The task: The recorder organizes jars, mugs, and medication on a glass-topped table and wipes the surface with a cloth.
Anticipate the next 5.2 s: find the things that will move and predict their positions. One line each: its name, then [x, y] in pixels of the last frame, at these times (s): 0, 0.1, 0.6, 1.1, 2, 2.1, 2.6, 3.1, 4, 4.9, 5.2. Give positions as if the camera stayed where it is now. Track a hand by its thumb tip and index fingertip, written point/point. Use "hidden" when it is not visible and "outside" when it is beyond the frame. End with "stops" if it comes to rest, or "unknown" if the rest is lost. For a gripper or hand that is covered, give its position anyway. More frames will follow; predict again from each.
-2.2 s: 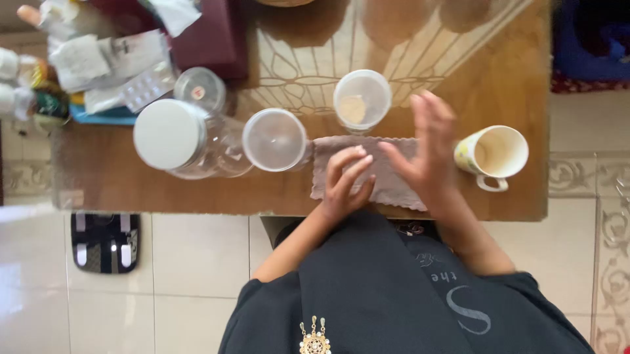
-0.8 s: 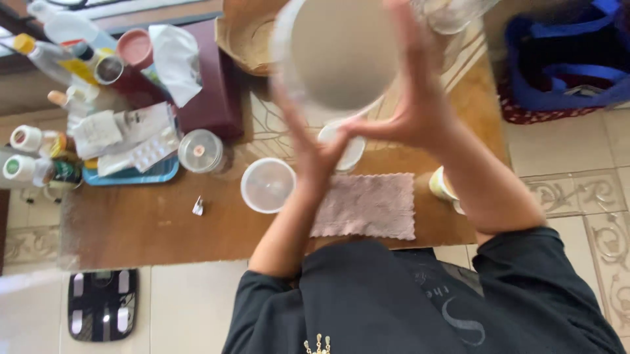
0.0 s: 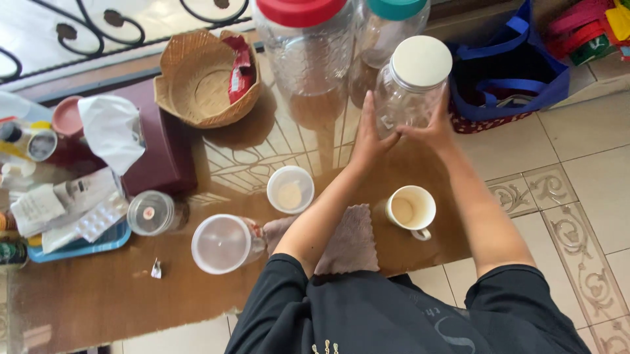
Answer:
large clear jar with white lid: [411, 87] [411, 84] [415, 62] [396, 78] stops
slim plastic container with beige grains: [290, 190] [290, 190] [290, 190] [290, 190] [298, 187] [304, 176] [341, 123] [352, 133] [350, 118] [345, 99] [345, 99]
floral mug: [411, 209] [411, 209] [411, 209] [411, 209] [411, 209] [411, 209] [411, 209] [420, 213] [390, 182] stops
left hand: [404, 131]/[367, 91] [398, 132]/[368, 92] [399, 117]/[370, 79] [391, 138]/[357, 108] [306, 211]/[267, 187] [314, 203]/[273, 175] [348, 149]/[312, 115] [358, 155]/[328, 125] [361, 142]/[324, 110] [344, 201]/[311, 164] [225, 282]/[163, 288]
right hand: [399, 132]/[445, 73] [397, 133]/[434, 81] [400, 115]/[433, 73] [408, 119]/[454, 77] [292, 224]/[317, 171] [298, 212]/[327, 157] [349, 152]/[368, 103] [398, 177]/[421, 193] [355, 137]/[374, 106] [322, 159]/[324, 125] [247, 269]/[231, 209]

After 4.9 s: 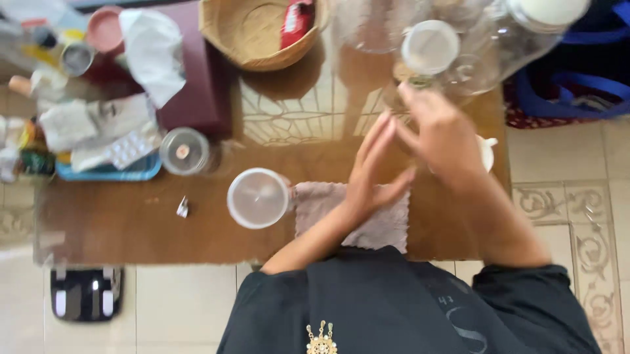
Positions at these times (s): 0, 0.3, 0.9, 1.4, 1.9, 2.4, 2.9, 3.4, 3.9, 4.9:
slim plastic container with beige grains: [425, 55] [425, 55] [425, 55] [425, 55] [420, 46] [401, 107] [341, 162] [341, 162] [341, 162] [345, 67]
wide clear container with translucent lid: [261, 198] [261, 198] [326, 117] [346, 95] [345, 87] [345, 87] [345, 87] [393, 54] [425, 34] [413, 45]
left hand: [413, 169]/[392, 123] [273, 229]/[214, 224] [329, 151]/[287, 102] [365, 120]/[317, 78] [446, 70]/[430, 39] [407, 151]/[406, 121] [291, 136]/[297, 118] [363, 96]/[360, 67] [387, 87]/[386, 57] [353, 98]/[316, 63]
right hand: [396, 120]/[409, 80] [294, 221]/[289, 157] [324, 153]/[349, 97] [402, 93]/[415, 59] [406, 66]/[441, 43] [393, 116]/[417, 105] [345, 170]/[364, 136] [377, 97]/[417, 69] [398, 81]/[443, 60] [352, 99]/[368, 68]

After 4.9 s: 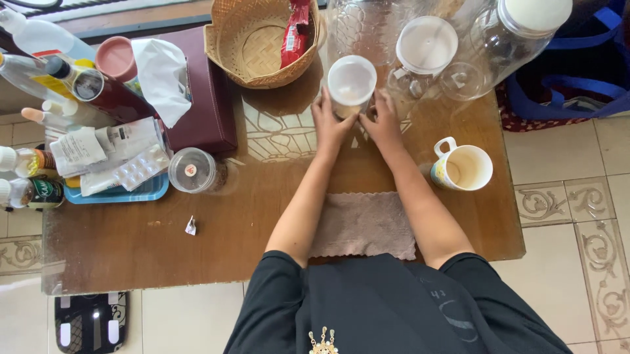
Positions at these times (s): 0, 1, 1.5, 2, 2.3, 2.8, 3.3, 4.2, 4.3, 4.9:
slim plastic container with beige grains: [350, 88] [373, 67] [356, 80] stops
small clear jar with sticker on lid: [194, 171] [194, 171] [194, 171] [233, 172] [276, 157] [342, 157] [360, 154] [367, 144] [369, 140] [371, 136]
left hand: [358, 116]/[322, 84] [361, 108]/[338, 80] [189, 177]/[158, 174] [243, 193]/[197, 173] [271, 169]/[261, 146] [337, 186]/[315, 135] [355, 184]/[321, 127] [361, 175]/[337, 127] [366, 173]/[344, 121] [344, 130]/[354, 116]
right hand: [358, 117]/[372, 88] [378, 101]/[397, 76] [241, 175]/[229, 146] [259, 175]/[248, 149] [298, 151]/[291, 137] [374, 157]/[362, 127] [394, 168]/[382, 126] [397, 159]/[397, 120] [390, 162]/[398, 118] [392, 152]/[395, 110]

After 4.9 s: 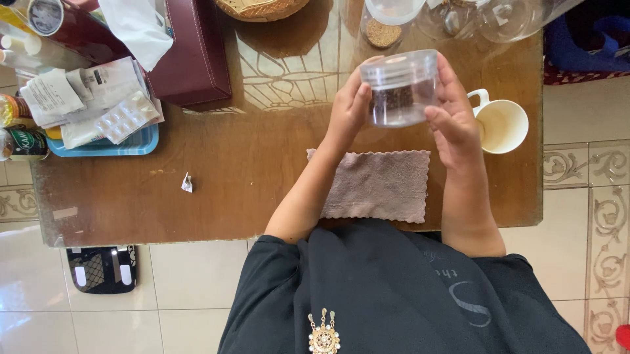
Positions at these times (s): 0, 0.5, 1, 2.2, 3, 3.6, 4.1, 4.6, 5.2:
small clear jar with sticker on lid: [400, 88] [410, 81] [410, 68] outside outside outside outside outside [396, 2]
pinkish-brown cloth: [374, 185] [374, 185] [374, 185] [374, 185] [374, 185] [374, 185] [363, 158] [400, 124] [452, 54]
left hand: [367, 80]/[378, 62] [374, 70]/[382, 51] [405, 97]/[382, 46] [395, 43]/outside [390, 9]/outside [374, 97]/[362, 56] [350, 176]/[344, 144] [361, 123]/[365, 100] [414, 41]/outside
right hand: [428, 109]/[432, 54] [412, 109]/[446, 48] [393, 93]/[444, 54] [387, 40]/outside [391, 5]/outside [376, 129]/[389, 88] [354, 187]/[353, 155] [437, 117]/[426, 109] [472, 83]/[479, 29]

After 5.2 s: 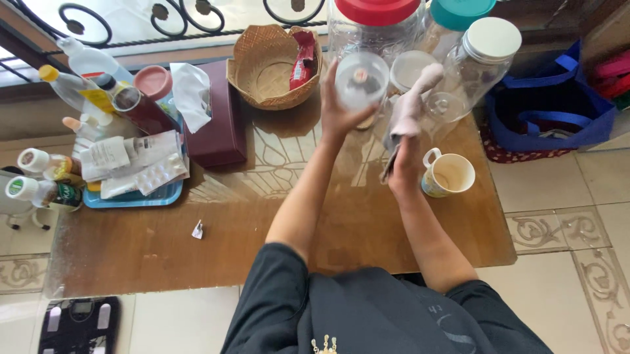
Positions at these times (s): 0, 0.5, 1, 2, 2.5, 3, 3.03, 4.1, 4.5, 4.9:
small clear jar with sticker on lid: [360, 82] [342, 179] [338, 189] [351, 202] [362, 190] [367, 187] [364, 184] [349, 110] [371, 74] [369, 71]
pinkish-brown cloth: [407, 116] [342, 145] [344, 167] [365, 179] [370, 175] [386, 163] [384, 160] [367, 158] [375, 135] [372, 144]
left hand: [375, 105]/[331, 62] [357, 199]/[332, 156] [353, 216]/[325, 170] [341, 210]/[346, 177] [370, 196]/[360, 167] [339, 182]/[370, 166] [334, 179]/[367, 163] [360, 130]/[328, 95] [379, 97]/[346, 61] [380, 108]/[334, 74]
right hand: [411, 123]/[414, 94] [342, 156]/[343, 130] [346, 162]/[334, 158] [372, 181]/[365, 181] [369, 181]/[367, 159] [397, 157]/[376, 156] [396, 158]/[377, 153] [360, 156]/[384, 117] [373, 116]/[396, 84] [371, 163]/[378, 133]

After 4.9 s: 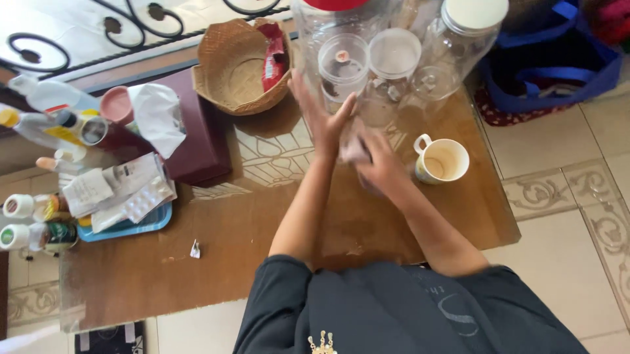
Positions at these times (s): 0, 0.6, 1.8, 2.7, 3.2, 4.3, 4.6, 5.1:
floral mug: [442, 161] [435, 164] [337, 169] [338, 190] [349, 196] [354, 193] [347, 172] [388, 145]
pinkish-brown cloth: [355, 149] [464, 174] [354, 196] [368, 173] [376, 189] [366, 150] [381, 172] [413, 159]
left hand: [361, 103]/[306, 74] [440, 189]/[418, 145] [312, 175]/[330, 151] [345, 208]/[319, 152] [355, 213]/[337, 149] [324, 184]/[345, 168] [314, 172]/[321, 150] [372, 167]/[362, 131]
right hand: [359, 163]/[362, 130] [465, 167]/[466, 154] [352, 222]/[344, 212] [372, 180]/[355, 165] [380, 189]/[367, 187] [384, 170]/[361, 164] [390, 182]/[375, 170] [408, 159]/[416, 142]

